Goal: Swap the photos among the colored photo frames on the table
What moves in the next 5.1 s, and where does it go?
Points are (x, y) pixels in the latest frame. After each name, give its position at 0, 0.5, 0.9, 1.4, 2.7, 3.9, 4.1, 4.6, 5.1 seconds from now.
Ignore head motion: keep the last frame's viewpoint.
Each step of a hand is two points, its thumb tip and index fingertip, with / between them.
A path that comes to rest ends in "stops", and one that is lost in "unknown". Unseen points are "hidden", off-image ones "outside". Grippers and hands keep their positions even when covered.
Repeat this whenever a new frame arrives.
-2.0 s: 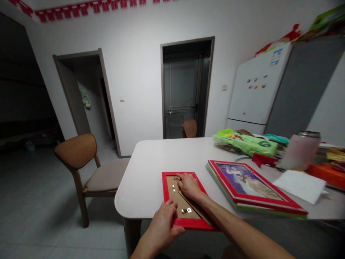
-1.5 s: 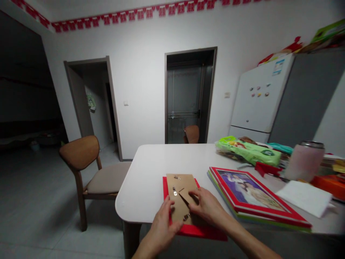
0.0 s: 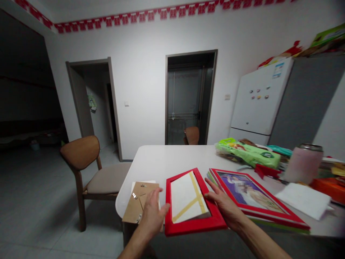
small red photo frame: (190, 199) (191, 204) (196, 208) (197, 208) (197, 208) (196, 206) (194, 206) stops
photo of couple in red dress and dark suit: (188, 196) (169, 194) (169, 203) (170, 205) (173, 205) (197, 201) (193, 202) (187, 204) (187, 207)
left hand: (166, 206)/(162, 189) (165, 196)/(161, 180) (155, 214)/(154, 201) (151, 234)/(155, 207) (159, 213)/(158, 201) (188, 238)/(182, 208) (186, 238)/(182, 208) (179, 247)/(179, 212) (148, 206)/(152, 194)
right hand: (204, 193)/(206, 180) (204, 198)/(203, 183) (211, 205)/(207, 195) (188, 210)/(183, 199) (189, 215)/(185, 204) unknown

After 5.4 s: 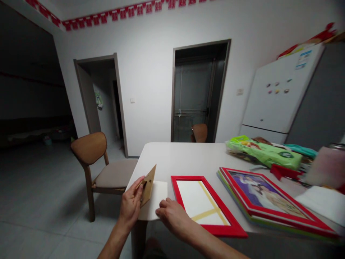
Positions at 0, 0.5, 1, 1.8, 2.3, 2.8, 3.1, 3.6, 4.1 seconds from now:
small red photo frame: (201, 202) (201, 202) (201, 202) (201, 202) (201, 202) (216, 208) (209, 205) (199, 203) (199, 203)
brown backing board with stand: (148, 186) (152, 193) (154, 197) (154, 199) (181, 195) (204, 193) (205, 191) (196, 202) (197, 203)
white backing paper sheet: (155, 199) (200, 196) (197, 200) (199, 198) (214, 220) (214, 219) (214, 219) hidden hidden
left hand: (144, 185)/(145, 178) (163, 198)/(168, 188) (165, 207)/(173, 195) (163, 206)/(175, 198) (219, 213)/(225, 206) (237, 239)/(249, 233) (207, 243)/(210, 236) (190, 234)/(193, 222) (195, 233)/(196, 221)
right hand: (161, 216)/(160, 216) (227, 203)/(216, 197) (221, 210)/(213, 211) (185, 202)/(179, 192) (206, 193)/(195, 188) (227, 185)/(220, 185) (222, 187)/(219, 186) (207, 196)/(208, 196) (227, 215)/(215, 213)

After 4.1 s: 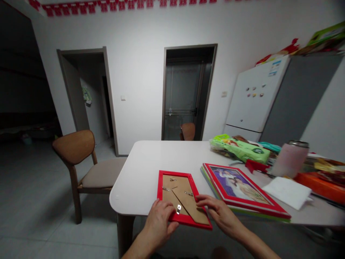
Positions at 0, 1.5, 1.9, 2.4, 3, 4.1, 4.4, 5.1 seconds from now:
left hand: (177, 225)/(178, 214) (175, 225)/(174, 205) (176, 223)/(175, 207) (176, 223)/(175, 205) (178, 225)/(176, 209) (178, 226)/(175, 209) (178, 229)/(175, 208) (178, 229)/(179, 209)
right hand: (206, 206)/(196, 205) (178, 208)/(174, 210) (182, 213)/(177, 217) (178, 210)/(176, 217) (178, 213)/(182, 224) (167, 189)/(167, 193) (174, 180)/(174, 182) (181, 171)/(181, 174)

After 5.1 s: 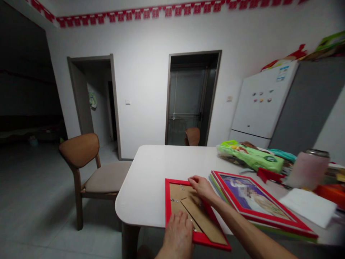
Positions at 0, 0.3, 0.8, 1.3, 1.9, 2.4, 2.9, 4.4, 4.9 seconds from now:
small red photo frame: (191, 210) (189, 189) (254, 185) (258, 193) (185, 165) (183, 164) (185, 167) (210, 188) (196, 220)
brown backing board with stand: (190, 210) (190, 186) hidden hidden hidden hidden hidden hidden (195, 219)
photo of couple in red dress and dark suit: hidden hidden (253, 183) (257, 192) (185, 164) (183, 163) hidden hidden hidden
stack of colored frames with purple photo: (253, 200) (253, 200) (253, 200) (253, 200) (185, 176) (185, 176) (188, 173) stops
left hand: (189, 245)/(190, 221) (190, 213)/(188, 199) (238, 191)/(219, 181) (250, 214)/(245, 201) (175, 181)/(175, 170) (174, 164)/(165, 155) (204, 164)/(184, 142) (211, 215)/(209, 193) outside/(222, 242)
right hand: (190, 179)/(189, 182) (209, 200)/(203, 200) (269, 186)/(263, 187) (284, 199)/(277, 203) (197, 171)/(193, 172) (199, 161)/(201, 149) (203, 165)/(205, 140) (214, 182)/(211, 171) (212, 215)/(202, 200)

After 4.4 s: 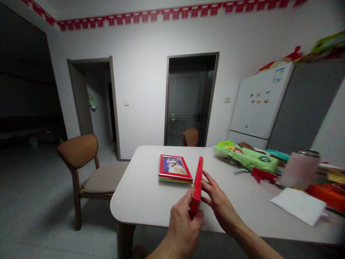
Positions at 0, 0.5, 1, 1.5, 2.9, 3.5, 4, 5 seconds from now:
small red photo frame: (198, 186) (187, 217) (185, 216) (185, 217) (183, 217) (183, 216) (183, 216) (186, 213)
brown backing board with stand: hidden (187, 218) (185, 216) (183, 218) (179, 218) (182, 217) (180, 217) (145, 204)
left hand: (198, 211)/(197, 190) (207, 254)/(210, 237) (188, 238)/(187, 218) (168, 217)/(167, 197) (166, 214)/(165, 197) (165, 214)/(165, 197) (165, 213)/(164, 197) (140, 193)/(142, 195)
right hand: (202, 180)/(202, 170) (202, 212)/(194, 198) (203, 213)/(194, 203) (196, 206)/(192, 205) (171, 204)/(168, 204) (188, 235)/(188, 238) (191, 234)/(186, 220) (175, 211)/(171, 201)

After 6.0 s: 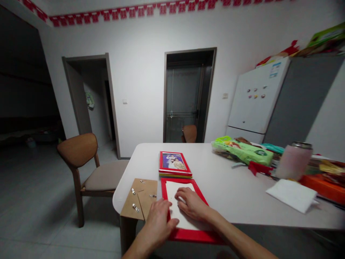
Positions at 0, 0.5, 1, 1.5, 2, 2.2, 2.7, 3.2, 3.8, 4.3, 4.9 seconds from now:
small red photo frame: (186, 206) (187, 207) (192, 207) (199, 210) (199, 211) (199, 211) (198, 215) (198, 215) (198, 215) (195, 210) (196, 208)
photo of couple in red dress and dark suit: hidden hidden hidden (166, 201) (170, 205) (171, 205) (168, 197) (183, 191) hidden hidden hidden
white backing paper sheet: (184, 203) (186, 205) (188, 201) hidden hidden hidden hidden (187, 193) (197, 205) stops
left hand: (175, 218)/(172, 202) (186, 227)/(181, 207) (214, 233)/(207, 203) (151, 205)/(148, 192) (153, 216)/(153, 202) (160, 223)/(162, 204) (164, 213)/(171, 199) (178, 199)/(175, 186) (189, 235)/(182, 207) (192, 253)/(184, 215) (135, 217)/(136, 200)

